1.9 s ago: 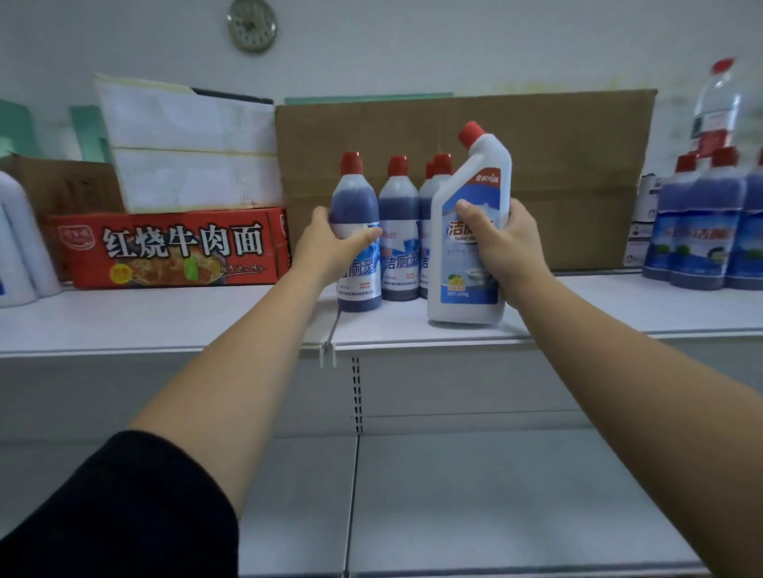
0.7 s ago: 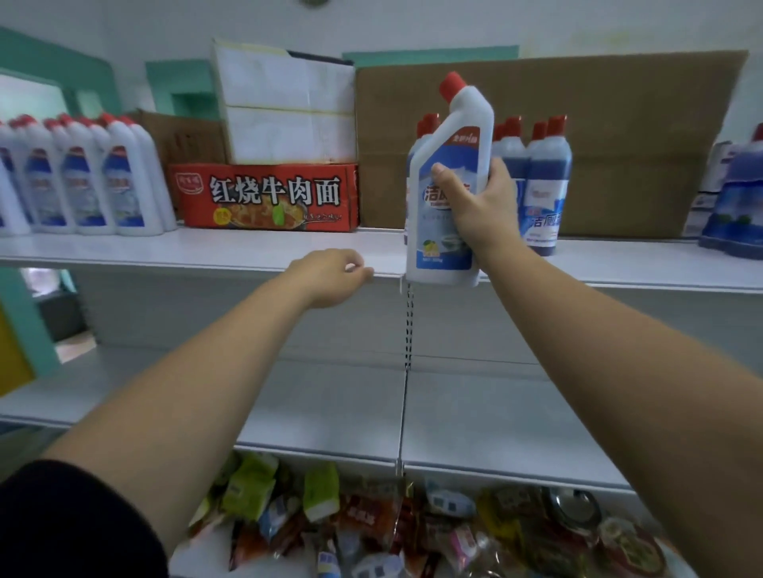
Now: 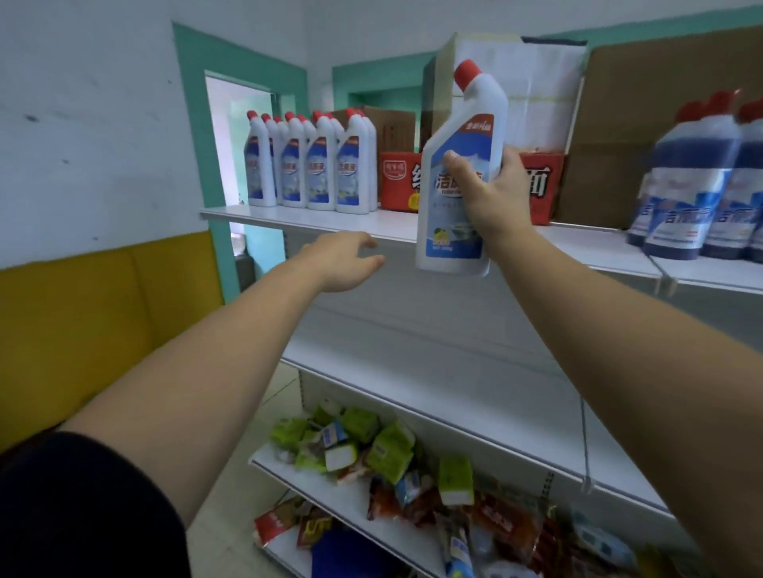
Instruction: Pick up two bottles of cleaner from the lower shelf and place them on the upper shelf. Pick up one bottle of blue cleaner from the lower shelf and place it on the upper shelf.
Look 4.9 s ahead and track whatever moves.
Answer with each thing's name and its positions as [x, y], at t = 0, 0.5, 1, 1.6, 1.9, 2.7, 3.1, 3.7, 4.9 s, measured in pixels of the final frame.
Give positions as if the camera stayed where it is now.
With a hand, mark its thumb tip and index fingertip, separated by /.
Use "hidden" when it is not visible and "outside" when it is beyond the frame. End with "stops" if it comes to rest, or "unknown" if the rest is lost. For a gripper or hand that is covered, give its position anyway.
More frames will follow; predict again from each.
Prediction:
white angled-neck cleaner bottle with red cap: [460, 179] [286, 166] [265, 155] [278, 163] [279, 163] [278, 163] [278, 163] hidden hidden
left hand: [381, 255]/[371, 242] [239, 236]/[240, 225] [224, 208]/[222, 203] [254, 203]/[256, 211] [255, 207]/[256, 208] [246, 207]/[246, 214] [291, 212]/[298, 214] [480, 296]/[488, 293] outside
right hand: [445, 154]/[468, 152] [269, 148]/[289, 144] [250, 145]/[273, 137] [272, 184]/[289, 162] [272, 180]/[290, 163] [282, 201]/[297, 209] [305, 215]/[320, 216] [513, 311]/[544, 303] outside

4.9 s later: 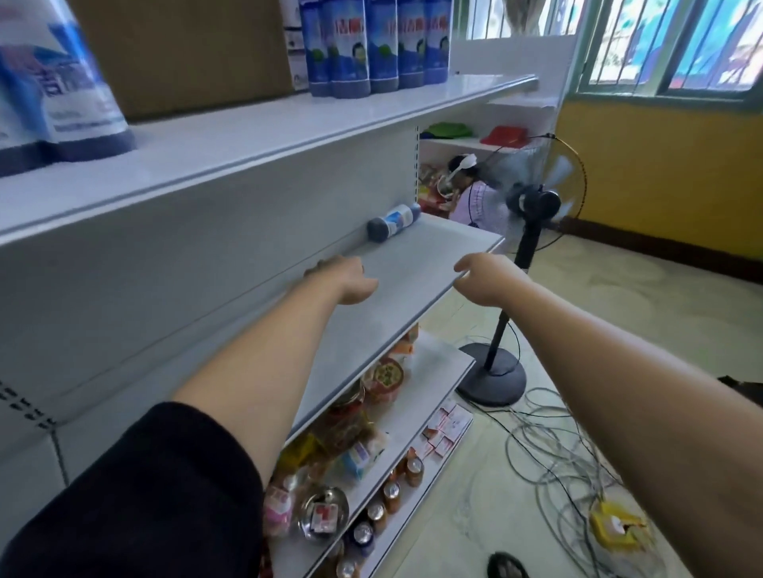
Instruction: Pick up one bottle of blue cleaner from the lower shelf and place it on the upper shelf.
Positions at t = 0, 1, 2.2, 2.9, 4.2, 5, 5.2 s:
blue cleaner bottle with white label and red cap: [395, 222] [401, 216] [423, 222] [370, 250] [18, 37] outside outside
left hand: [371, 281]/[355, 275] [397, 228]/[379, 215] [465, 242]/[448, 244] [451, 284]/[423, 280] [195, 56]/[77, 62] outside outside
right hand: [456, 280]/[456, 268] [440, 230]/[437, 228] [460, 205]/[449, 210] [430, 218]/[407, 225] [262, 69]/[203, 71] [14, 70]/outside outside

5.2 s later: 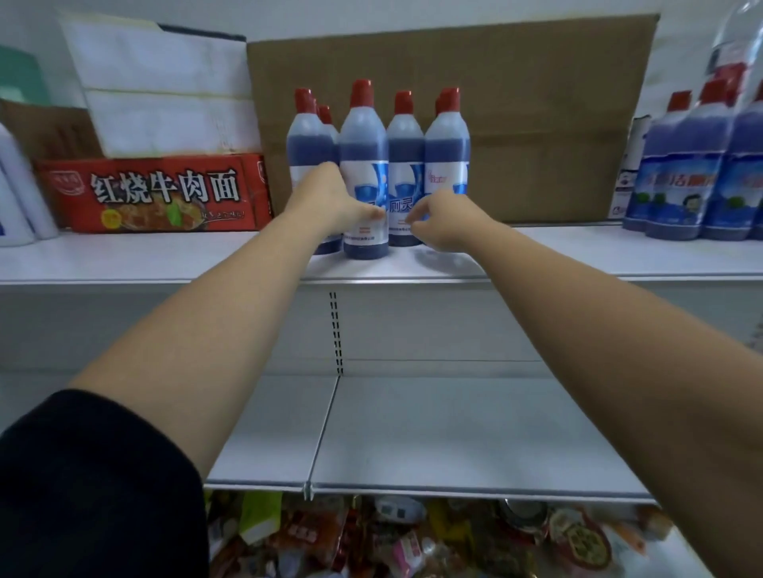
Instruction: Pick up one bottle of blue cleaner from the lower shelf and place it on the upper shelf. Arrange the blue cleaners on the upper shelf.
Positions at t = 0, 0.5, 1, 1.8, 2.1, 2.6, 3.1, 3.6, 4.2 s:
left hand: [387, 206]/[357, 187] [381, 206]/[345, 182] [373, 207]/[341, 186] [539, 258]/[511, 253] [691, 254]/[660, 255] outside/[673, 191] outside/[649, 179] [738, 210]/[702, 177] [731, 211]/[671, 176]
right hand: [415, 221]/[410, 222] [408, 234]/[399, 233] [410, 244]/[404, 245] [594, 259]/[590, 260] outside outside outside outside outside

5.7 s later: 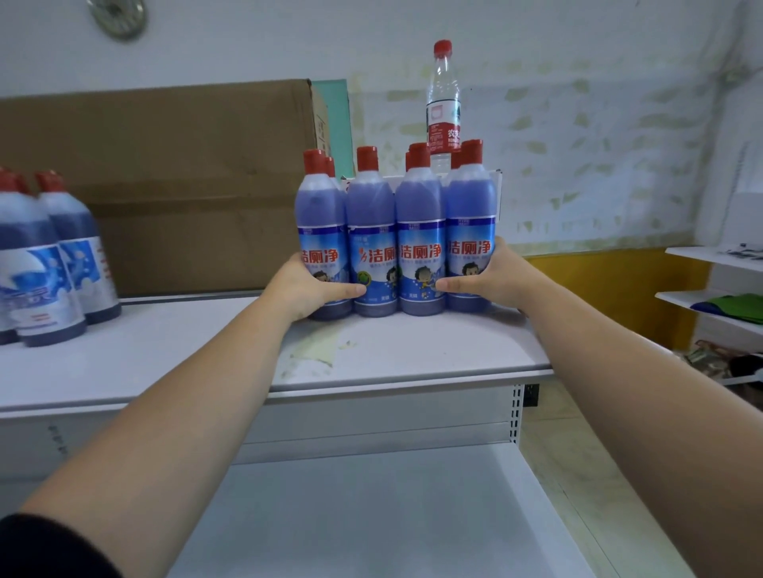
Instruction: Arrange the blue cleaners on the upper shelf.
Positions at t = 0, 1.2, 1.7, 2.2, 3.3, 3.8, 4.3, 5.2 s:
left hand: [368, 286]/[344, 255] [376, 286]/[349, 262] [365, 275]/[348, 251] [366, 276]/[345, 250] [314, 337]/[294, 353] outside outside outside
right hand: [429, 284]/[449, 245] [429, 284]/[458, 256] [430, 277]/[453, 246] [435, 284]/[450, 253] [410, 314]/[418, 318] [142, 354]/[167, 360] outside/[33, 356] outside/[40, 274]

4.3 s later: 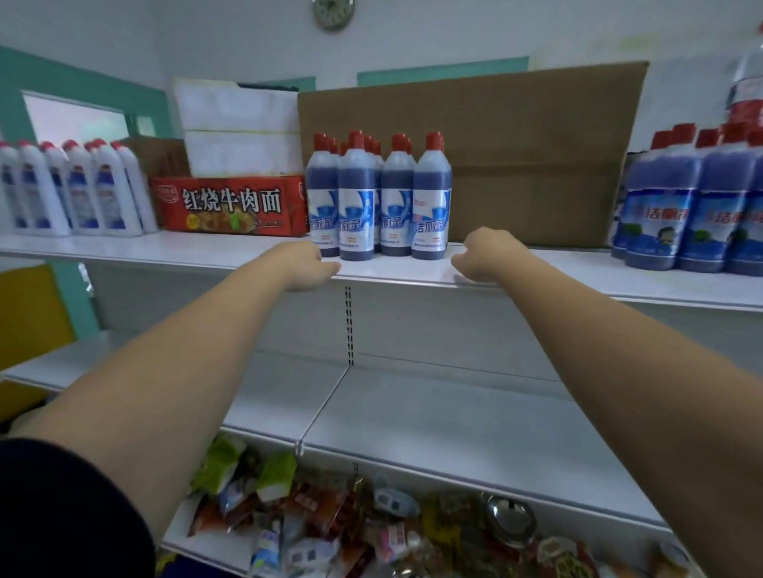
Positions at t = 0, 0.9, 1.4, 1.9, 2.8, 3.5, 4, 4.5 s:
left hand: [340, 261]/[321, 263] [347, 228]/[342, 206] [345, 223]/[345, 196] [345, 226]/[340, 196] [345, 232]/[332, 202] [335, 228]/[324, 194] [335, 228]/[323, 195] [333, 229]/[321, 203]
right hand: [457, 257]/[467, 261] [399, 227]/[419, 212] [389, 227]/[430, 206] [391, 226]/[439, 211] [366, 252]/[390, 223] [345, 246]/[370, 225] stops

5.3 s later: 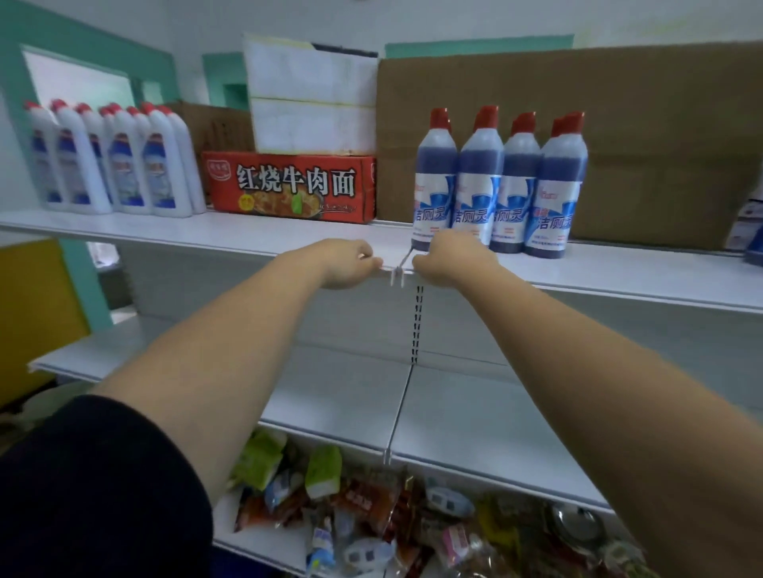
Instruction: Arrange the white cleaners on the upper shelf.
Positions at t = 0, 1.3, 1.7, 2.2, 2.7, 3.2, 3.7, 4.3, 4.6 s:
left hand: [379, 258]/[369, 256] [45, 210]/[41, 200] [63, 183]/[26, 168] [46, 166]/[59, 157] [51, 178]/[76, 172] [48, 178]/[72, 170] [47, 183]/[74, 173] [39, 182]/[72, 174] [37, 181]/[76, 174]
right hand: [423, 256]/[436, 253] [158, 205]/[178, 201] [153, 191]/[192, 182] [143, 188]/[176, 184] [135, 191]/[182, 192] [127, 189]/[185, 193] [85, 192]/[117, 195] [74, 192]/[98, 190] [74, 192]/[101, 189]

